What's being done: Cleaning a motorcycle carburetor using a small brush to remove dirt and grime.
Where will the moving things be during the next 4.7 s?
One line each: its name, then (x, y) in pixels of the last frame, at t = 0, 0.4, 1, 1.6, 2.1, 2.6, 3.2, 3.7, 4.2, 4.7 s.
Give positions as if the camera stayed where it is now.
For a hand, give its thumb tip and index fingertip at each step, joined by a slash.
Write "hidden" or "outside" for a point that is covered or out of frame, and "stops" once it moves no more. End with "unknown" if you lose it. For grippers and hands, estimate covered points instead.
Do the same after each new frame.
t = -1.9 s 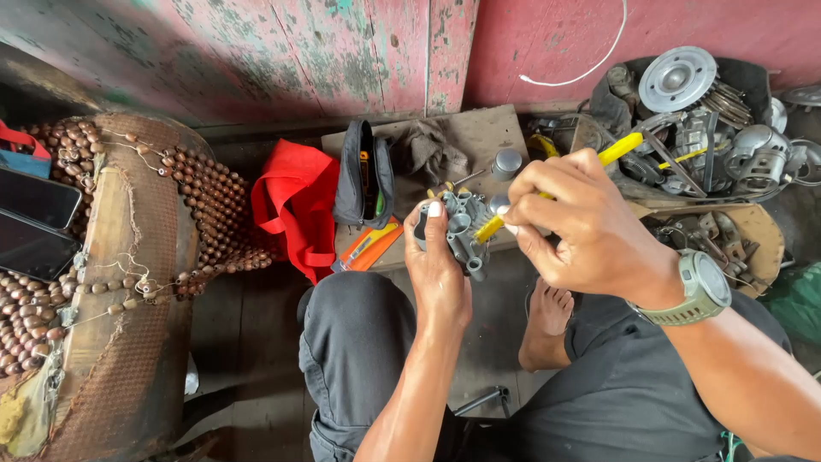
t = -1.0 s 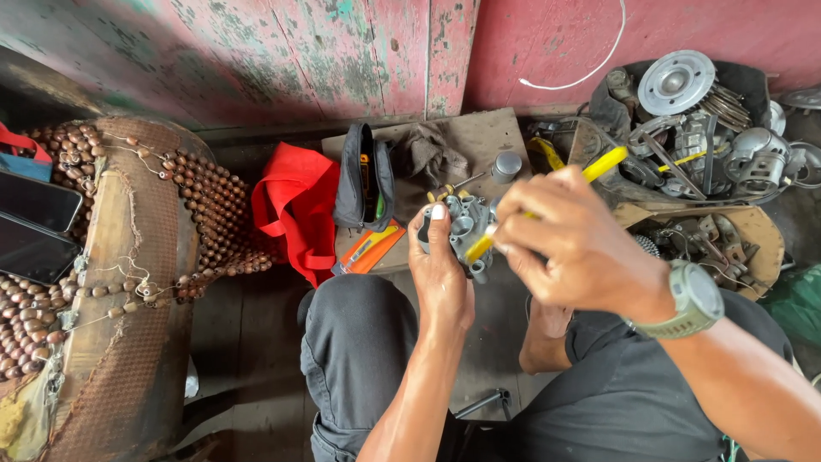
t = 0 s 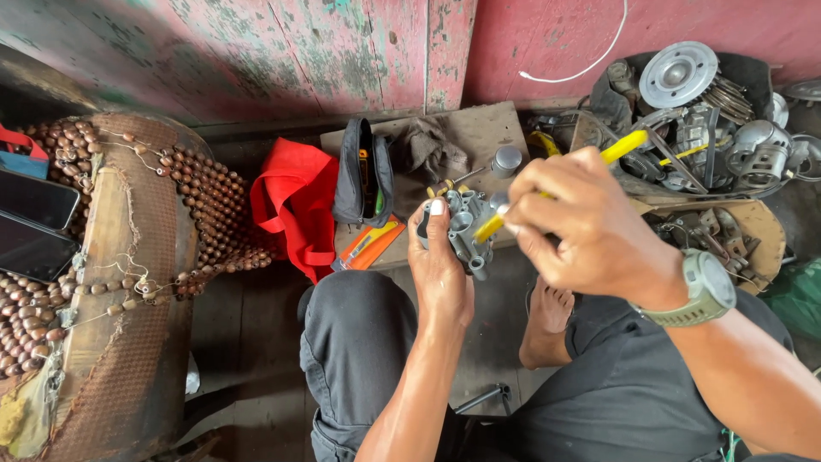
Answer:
small yellow-handled brush: (561, 187) (561, 186) (567, 180) (561, 184) (541, 204) (560, 187) (564, 184) (545, 203) (566, 187) (568, 186)
right hand: (512, 215)/(521, 227) (513, 218)/(523, 228) (519, 207)/(524, 218) (513, 211)/(523, 223) (499, 232)/(507, 248) (511, 212)/(523, 224) (516, 208)/(526, 221) (497, 234)/(501, 245) (515, 216)/(523, 228) (515, 216)/(522, 227)

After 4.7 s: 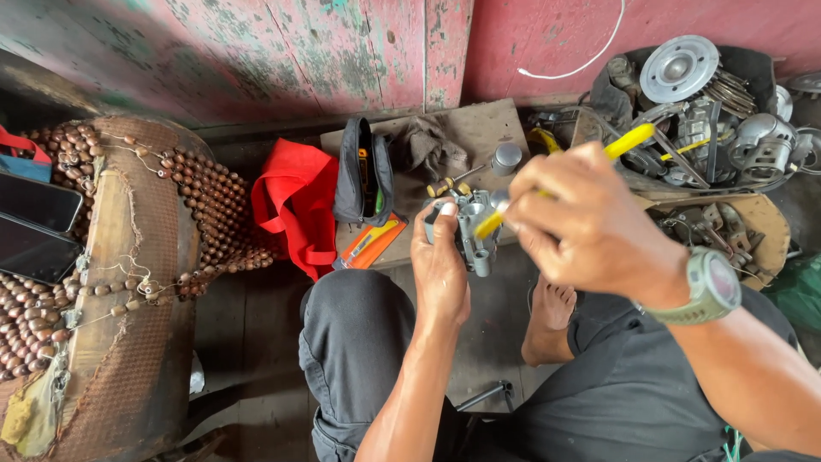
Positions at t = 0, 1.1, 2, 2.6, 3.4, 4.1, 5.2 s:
small yellow-handled brush: (564, 182) (561, 196) (558, 202) (578, 165) (581, 183) (562, 194) (570, 214)
left hand: (445, 207)/(452, 201) (444, 207)/(444, 202) (442, 206)/(444, 203) (443, 214)/(462, 202) (422, 212)/(454, 196) (431, 211)/(454, 197) (422, 206)/(442, 174)
right hand: (511, 213)/(519, 224) (511, 227)/(517, 236) (510, 228)/(515, 235) (529, 179)/(529, 184) (523, 209)/(531, 218) (510, 227)/(519, 229) (522, 215)/(531, 221)

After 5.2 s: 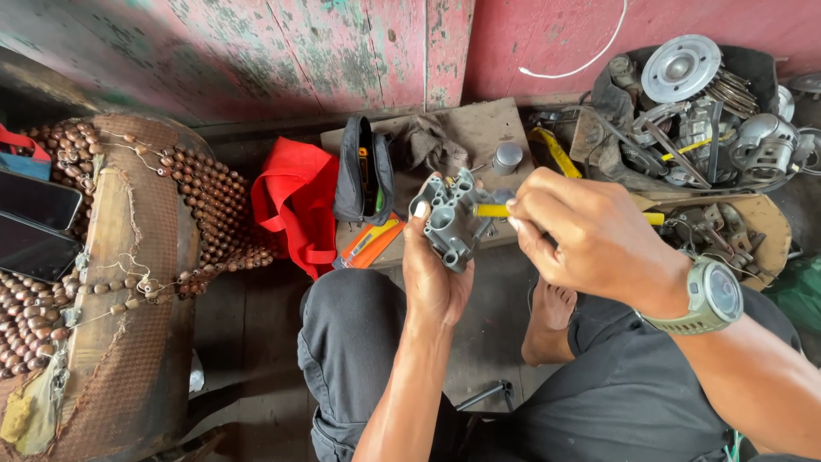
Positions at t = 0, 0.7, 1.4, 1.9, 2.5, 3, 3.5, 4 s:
small yellow-handled brush: (568, 214) (553, 240) (496, 285) (496, 280) (503, 272) (501, 277) (510, 247) (567, 170)
left hand: (421, 205)/(441, 173) (422, 212)/(425, 177) (420, 210)/(414, 175) (420, 214)/(414, 182) (423, 216)/(418, 185) (429, 215)/(425, 197) (427, 219)/(417, 186) (416, 218)/(445, 200)
right hand: (521, 215)/(529, 221) (531, 203)/(543, 207) (480, 254)/(492, 259) (479, 250)/(493, 257) (484, 248)/(496, 255) (482, 253)/(497, 262) (497, 222)/(509, 227) (523, 191)/(532, 191)

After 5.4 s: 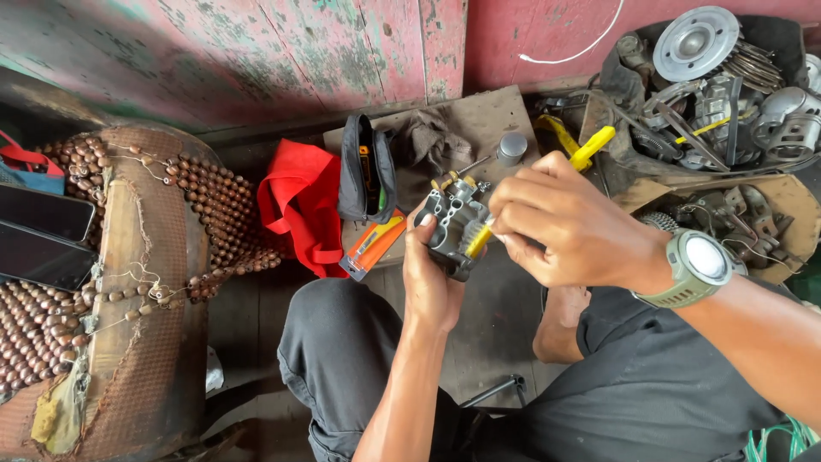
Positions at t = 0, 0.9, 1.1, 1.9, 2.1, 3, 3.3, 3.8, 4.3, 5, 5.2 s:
small yellow-handled brush: (540, 193) (564, 188) (542, 230) (536, 229) (548, 222) (536, 253) (551, 212) (534, 247) (536, 248) (572, 183) (572, 177)
left hand: (429, 217)/(444, 197) (402, 209)/(452, 200) (398, 210)/(446, 199) (415, 214)/(441, 198) (392, 213)/(440, 197) (408, 212)/(434, 191) (400, 210)/(445, 197) (409, 211)/(447, 195) (408, 210)/(434, 189) (422, 214)/(419, 188) (420, 213)/(422, 184)
right hand: (495, 228)/(508, 235) (512, 196)/(518, 203) (504, 231)/(505, 227) (492, 203)/(506, 224) (509, 200)/(527, 216) (496, 228)/(516, 253) (516, 186)/(530, 201) (496, 231)/(517, 252) (495, 226)/(519, 252) (526, 195)/(529, 191) (528, 193)/(530, 189)

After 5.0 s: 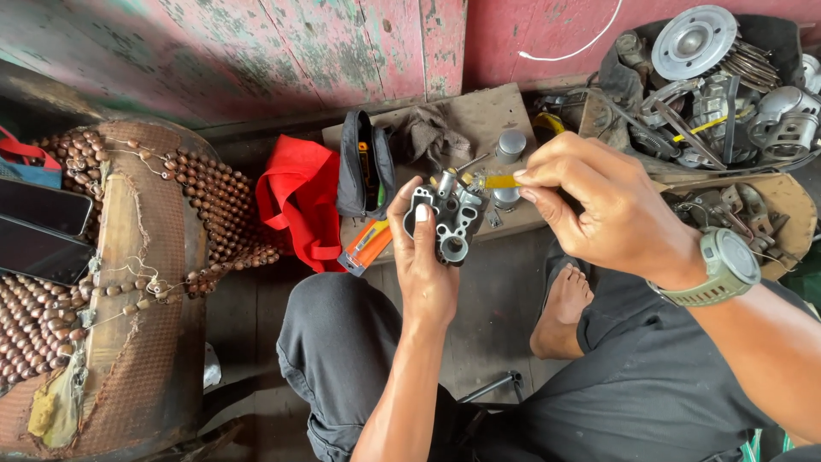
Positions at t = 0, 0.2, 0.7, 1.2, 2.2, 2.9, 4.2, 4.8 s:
grey metal carburetor body: (446, 219) (445, 217) (445, 216) (458, 224) stops
small yellow-handled brush: (571, 177) (571, 171) (576, 162) (569, 176) (602, 149) (576, 165) stops
left hand: (421, 209)/(419, 183) (419, 207)/(422, 179) (425, 212)/(438, 184) (428, 203)/(463, 195) (425, 203)/(464, 195) (428, 203)/(465, 198) (420, 202)/(474, 199) (433, 212)/(468, 205)
right hand: (525, 189)/(528, 185) (527, 187)/(529, 183) (529, 177)/(536, 183) (507, 207)/(515, 214) (538, 163)/(536, 174) (515, 194)/(523, 200) (515, 187)/(525, 199) (518, 191)/(518, 195)

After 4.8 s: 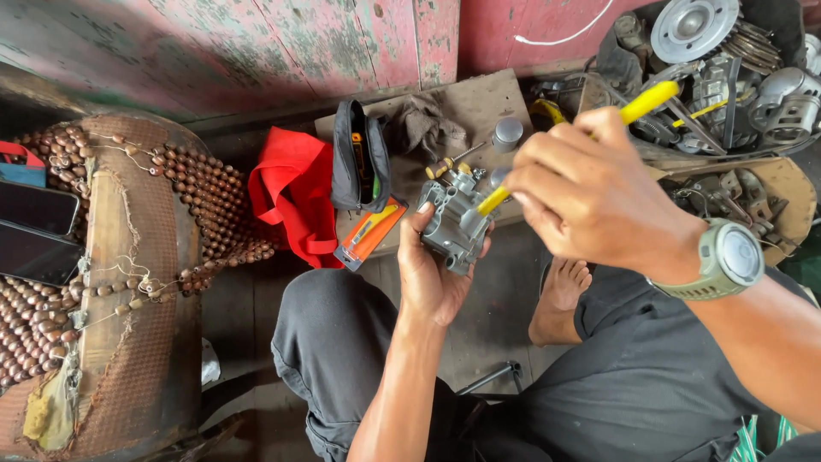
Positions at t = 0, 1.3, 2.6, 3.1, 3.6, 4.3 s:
small yellow-handled brush: (577, 150) (595, 139) (590, 138) (561, 173) (601, 135) (572, 160)
right hand: (515, 182)/(515, 186) (525, 172)/(529, 180) (521, 175)/(518, 177) (502, 213)/(499, 214) (527, 168)/(527, 179) (519, 208)/(510, 215)

